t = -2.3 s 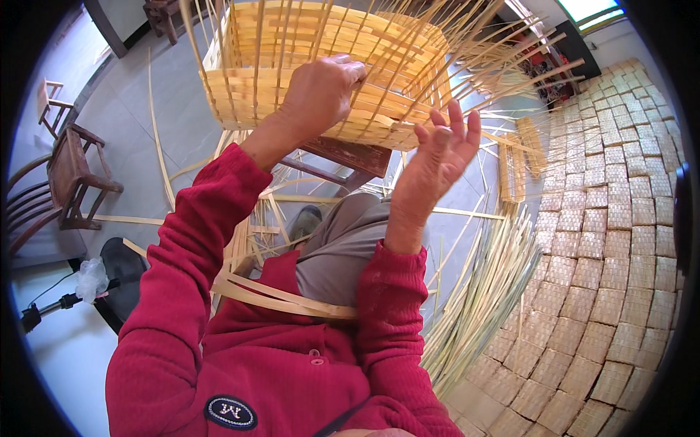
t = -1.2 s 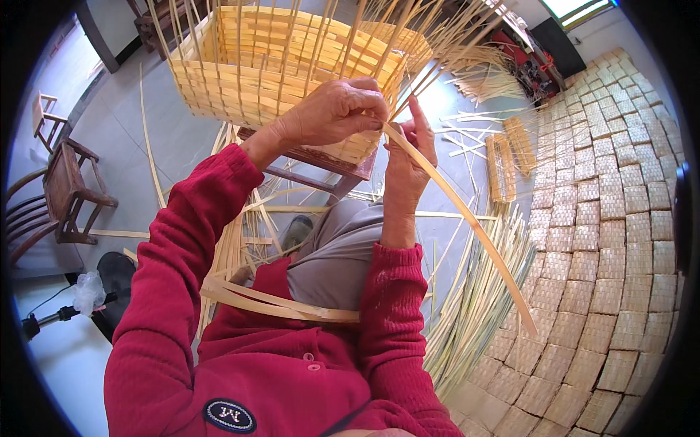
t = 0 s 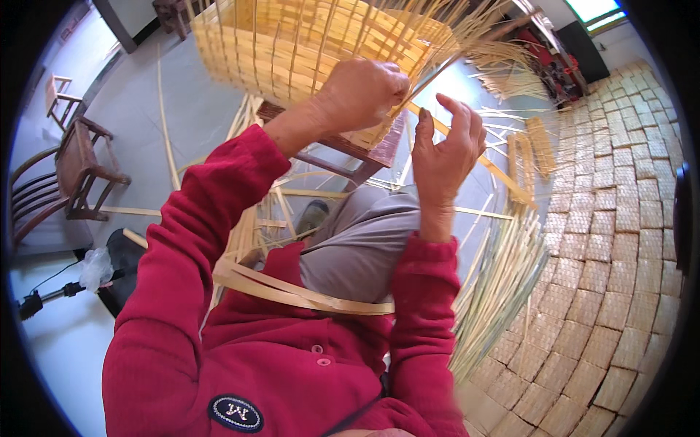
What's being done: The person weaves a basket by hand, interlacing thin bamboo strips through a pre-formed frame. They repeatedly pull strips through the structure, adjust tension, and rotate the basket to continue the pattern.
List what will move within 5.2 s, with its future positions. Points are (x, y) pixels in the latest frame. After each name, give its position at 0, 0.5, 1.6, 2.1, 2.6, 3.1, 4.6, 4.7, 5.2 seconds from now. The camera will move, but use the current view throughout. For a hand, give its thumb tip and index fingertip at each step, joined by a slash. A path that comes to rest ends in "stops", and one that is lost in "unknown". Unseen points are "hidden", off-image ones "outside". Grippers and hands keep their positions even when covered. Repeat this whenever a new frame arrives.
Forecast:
large woven bamboo basket with upright ribs: (315, 60) (317, 62) (328, 47) (324, 44) (313, 48) (304, 41) (320, 45) (320, 49) (304, 61)
single flat bamboo weaving strip: (481, 161) (446, 165) (433, 75) (446, 70) (396, 76) (375, 169) (417, 41) (406, 58) (355, 75)
left hand: (398, 99)/(395, 93) (340, 98)/(345, 91) (331, 99)/(340, 82) (319, 94)/(332, 75) (296, 88)/(294, 84) (299, 90)/(297, 84) (300, 76)/(297, 73) (297, 78)/(294, 77) (256, 67)/(254, 67)
right hand: (419, 113)/(435, 100) (367, 114)/(366, 108) (345, 94)/(366, 94) (338, 80)/(353, 81) (367, 75)/(357, 76) (312, 71)/(313, 54) (474, 77)/(454, 75) (470, 73)/(450, 69) (382, 78)/(386, 74)

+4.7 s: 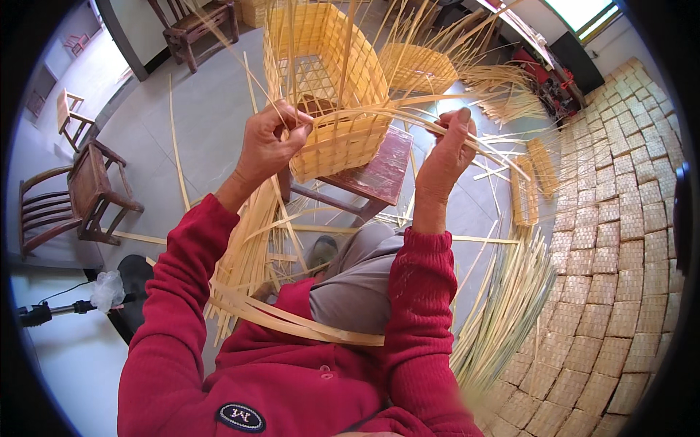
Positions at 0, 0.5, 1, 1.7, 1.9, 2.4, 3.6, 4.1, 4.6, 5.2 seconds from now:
large woven bamboo basket with upright ribs: (326, 96) (310, 109) (312, 98) (298, 106) (300, 106) (309, 114) (343, 95) (338, 83) (334, 88) (336, 88)
single flat bamboo weaving strip: (405, 103) (359, 122) (362, 128) (330, 143) (326, 142) (322, 148) (331, 107) (349, 126) (352, 119) (344, 107)
left hand: (306, 125)/(304, 123) (268, 113)/(266, 112) (271, 131)/(255, 96) (316, 142)/(326, 116) (314, 143)/(320, 131) (305, 150)/(310, 143) (288, 117)/(284, 117) (309, 127)/(302, 122) (313, 119)/(311, 113) (311, 115)/(316, 108)
right hand: (463, 115)/(445, 111) (384, 124)/(387, 119) (384, 133)/(380, 129) (334, 150)/(336, 147) (330, 148)/(334, 145) (320, 143)/(337, 141) (337, 133)/(333, 131) (350, 111)/(345, 98) (349, 103)/(338, 107) (375, 82)/(387, 76)

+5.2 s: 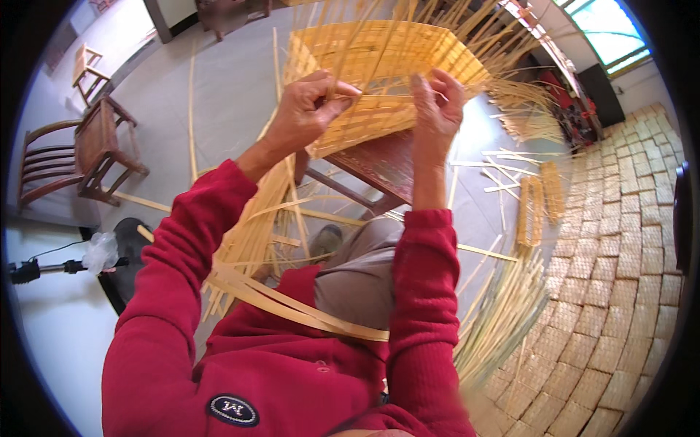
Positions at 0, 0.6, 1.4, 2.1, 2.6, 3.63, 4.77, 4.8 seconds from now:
large woven bamboo basket with upright ribs: (381, 79) (379, 85) (381, 86) (375, 84) (392, 89) (404, 42) stops
single flat bamboo weaving strip: (385, 99) (387, 93) (357, 87) (347, 87) hidden hidden hidden hidden
small bunch of flat bamboo strips: (290, 310) (290, 310) (290, 310) (290, 310) (290, 310) (290, 310) (343, 305) (347, 305)
left hand: (349, 101)/(356, 96) (345, 97)/(355, 89) (313, 84)/(318, 70) (266, 61)/(265, 35) (281, 66)/(276, 57) (391, 97)/(393, 88) (279, 287)/(308, 283) (282, 288)/(309, 282)
right hand: (420, 81)/(431, 77) (442, 97)/(434, 86) (436, 115)/(436, 99) (415, 117)/(417, 95) (362, 138)/(356, 134) (359, 172)/(361, 174) (380, 350)/(389, 340) (390, 349)/(399, 342)

